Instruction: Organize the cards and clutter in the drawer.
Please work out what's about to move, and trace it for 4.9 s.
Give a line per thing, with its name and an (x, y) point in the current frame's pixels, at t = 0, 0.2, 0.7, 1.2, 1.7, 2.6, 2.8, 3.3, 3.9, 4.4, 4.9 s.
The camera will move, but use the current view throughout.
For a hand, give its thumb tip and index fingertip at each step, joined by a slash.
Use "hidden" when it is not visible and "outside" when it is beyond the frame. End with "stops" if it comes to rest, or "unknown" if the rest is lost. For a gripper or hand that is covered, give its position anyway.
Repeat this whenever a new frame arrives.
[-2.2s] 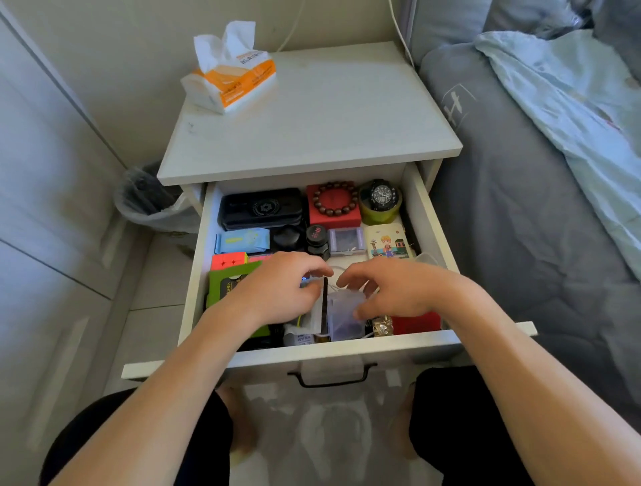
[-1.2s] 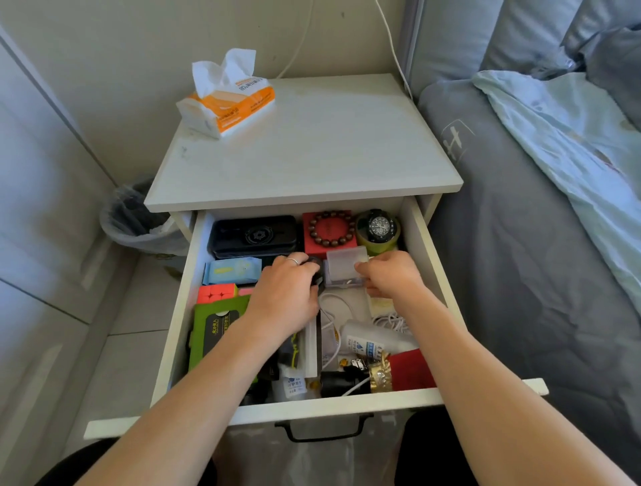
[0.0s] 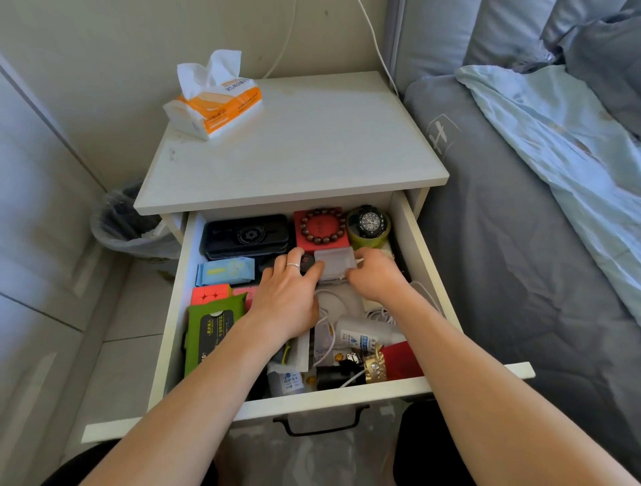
frosted plastic card case: (335, 263) (335, 262) (336, 265) (337, 265) (344, 262) (338, 264) (338, 264) (338, 264) (338, 264) (338, 264) (355, 267)
cream cartoon card box: hidden hidden hidden (380, 301) (387, 292) (398, 275) (401, 273) (401, 272) (402, 273) (403, 274) (412, 280)
left hand: (312, 294)/(319, 254) (314, 294)/(319, 253) (309, 282)/(320, 255) (319, 274)/(323, 250) (324, 276)/(333, 251) (363, 297)/(365, 295) (365, 300)/(369, 289) (369, 307)/(372, 293) (397, 301)/(380, 289) (393, 303)/(379, 287) (340, 274)/(353, 254)
right hand: (347, 271)/(352, 254) (346, 269)/(355, 256) (349, 280)/(358, 255) (348, 289)/(351, 257) (355, 278)/(368, 254) (401, 275)/(399, 244) (403, 270)/(401, 251) (405, 274)/(402, 251) (410, 269)/(412, 242) (411, 272)/(409, 253) (389, 266)/(385, 240)

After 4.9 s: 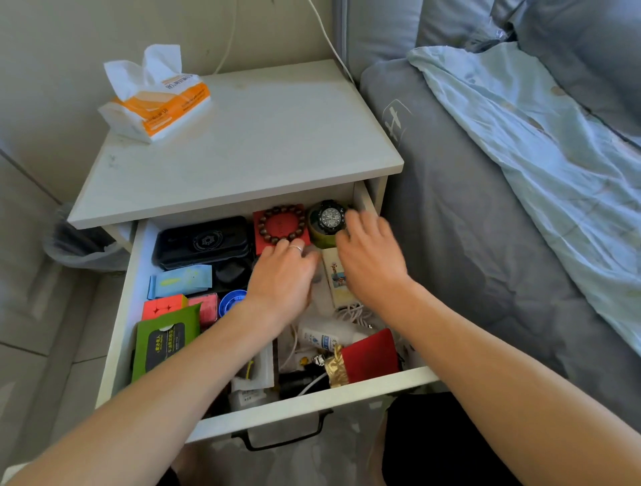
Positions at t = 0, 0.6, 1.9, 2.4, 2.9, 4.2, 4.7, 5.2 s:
frosted plastic card case: (316, 265) (311, 265) (309, 266) (310, 264) (310, 264) (286, 260) stops
cream cartoon card box: (340, 279) (330, 275) (333, 275) (333, 272) (334, 273) (318, 277) stops
black and white packet with yellow marks: (255, 371) (255, 371) (255, 371) (255, 371) (255, 371) (188, 373) (198, 330) (192, 372)
green wet wipes pack: (165, 342) (165, 342) (165, 342) (165, 342) (165, 342) (165, 342) (165, 342) (164, 376)
left hand: (300, 274)/(314, 251) (286, 284)/(304, 257) (287, 286)/(299, 254) (288, 284)/(299, 252) (293, 283)/(300, 249) (203, 313)/(224, 299) (203, 311)/(211, 287) (197, 324)/(179, 326)
right hand: (350, 261)/(345, 234) (353, 289)/(345, 250) (351, 285)/(344, 263) (353, 285)/(342, 259) (356, 287)/(339, 261) (239, 345)/(252, 330) (272, 292)/(260, 290) (277, 287)/(250, 301)

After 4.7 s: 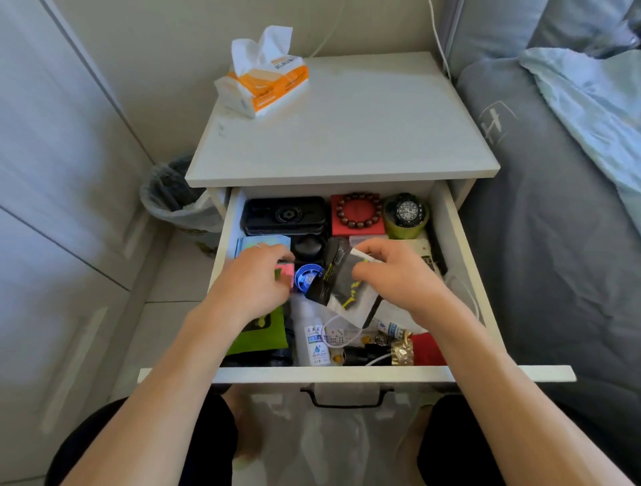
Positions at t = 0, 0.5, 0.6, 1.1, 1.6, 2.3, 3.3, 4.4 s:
black and white packet with yellow marks: (348, 287) (350, 301) (365, 300) (417, 320) (445, 336) (441, 347) (434, 347) (440, 356)
green wet wipes pack: (259, 329) (259, 324) (282, 307) (362, 261) (378, 249) (421, 260) (418, 263) (419, 265)
left hand: (285, 276)/(292, 256) (283, 287)/(268, 285) (289, 270)/(279, 269) (366, 261)/(365, 254) (372, 242)/(376, 239) (410, 251)/(400, 247) (417, 291)/(412, 264) (397, 269)/(423, 249)
right hand: (354, 271)/(343, 267) (358, 267)/(333, 275) (363, 261)/(352, 276) (382, 251)/(387, 275) (435, 290)/(430, 274) (445, 308)/(446, 315) (432, 307)/(436, 301) (436, 319)/(422, 308)

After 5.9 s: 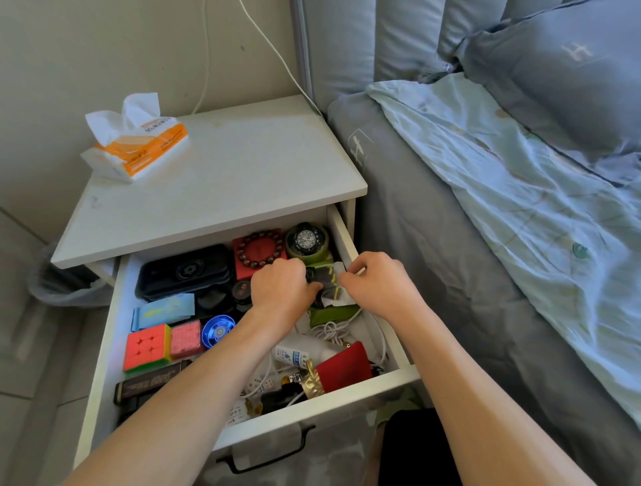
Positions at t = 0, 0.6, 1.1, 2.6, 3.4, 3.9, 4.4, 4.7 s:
black and white packet with yellow marks: (330, 284) (333, 276) (323, 280) (310, 283) stops
white charging cable: (335, 332) (335, 332) (335, 332) (305, 321) (304, 347) (272, 338) (286, 352) (269, 348)
small clear box with small pieces inside: hidden hidden hidden (273, 371) (250, 359) (241, 343) (231, 340) (205, 335)
left hand: (318, 281)/(295, 284) (335, 292)/(331, 273) (318, 293)/(315, 269) (282, 350)/(281, 333) (253, 346)/(257, 322) (248, 342)/(253, 313) (238, 342)/(245, 310) (209, 330)/(211, 304)
right hand: (341, 270)/(347, 272) (341, 273)/(346, 269) (340, 283)/(335, 271) (310, 309)/(317, 317) (279, 310)/(283, 309) (295, 315)/(275, 323) (289, 346)/(323, 363) (267, 347)/(294, 347)

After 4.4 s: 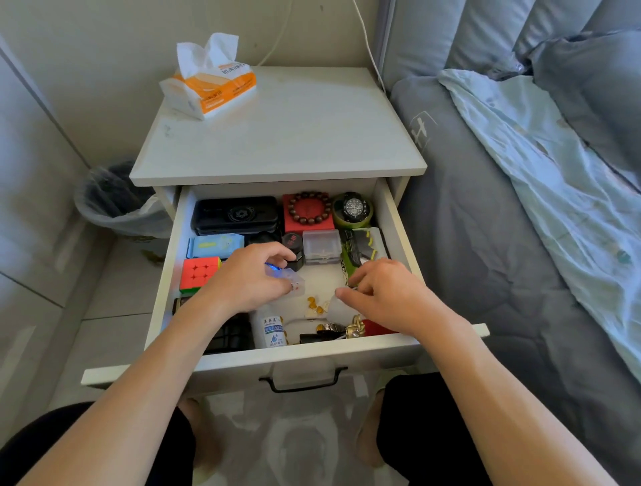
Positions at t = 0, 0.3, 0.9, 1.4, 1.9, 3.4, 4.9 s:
white charging cable: (353, 291) (335, 287) (384, 283) stops
small clear box with small pieces inside: (285, 279) (266, 269) (262, 270) (263, 277) (266, 283) (250, 275) (276, 270)
left hand: (291, 282)/(299, 257) (267, 266)/(272, 243) (261, 264)/(269, 241) (261, 274)/(270, 250) (263, 290)/(281, 266) (248, 273)/(259, 250) (278, 278)/(295, 255)
right hand: (338, 294)/(365, 315) (314, 293)/(336, 298) (305, 312)/(282, 282) (289, 329)/(275, 297) (278, 330)/(283, 309) (248, 319)/(273, 320) (308, 321)/(287, 319)

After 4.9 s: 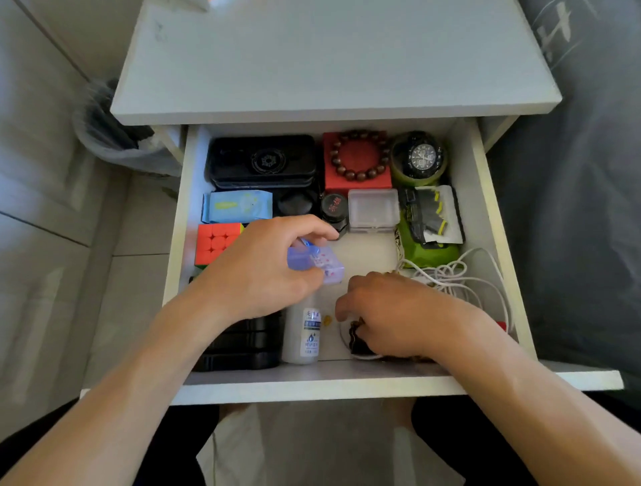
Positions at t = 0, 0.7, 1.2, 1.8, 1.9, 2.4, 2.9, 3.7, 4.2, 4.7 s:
white charging cable: (448, 278) (448, 278) (448, 278) (448, 278) (448, 278) (448, 278) (448, 278) (448, 278) (448, 278) (438, 262)
small clear box with small pieces inside: (317, 263) (293, 271) (305, 262) (328, 266) (335, 267) (343, 225) (368, 247) (355, 257) (341, 255) (362, 264)
left hand: (319, 272)/(342, 239) (301, 276)/(319, 244) (309, 263)/(329, 231) (332, 278)/(344, 242) (340, 281)/(350, 240) (337, 240)/(339, 216) (336, 250)/(366, 217) (324, 280)/(299, 279) (312, 288)/(296, 287) (335, 283)/(332, 278)
right hand: (352, 317)/(326, 307) (335, 341)/(308, 324) (342, 345)/(331, 360) (367, 268)/(361, 274) (368, 242)/(370, 241) (368, 233)/(360, 210) (368, 208)/(356, 201) (361, 246)/(376, 255) (346, 245)/(375, 247) (407, 319)/(395, 285)

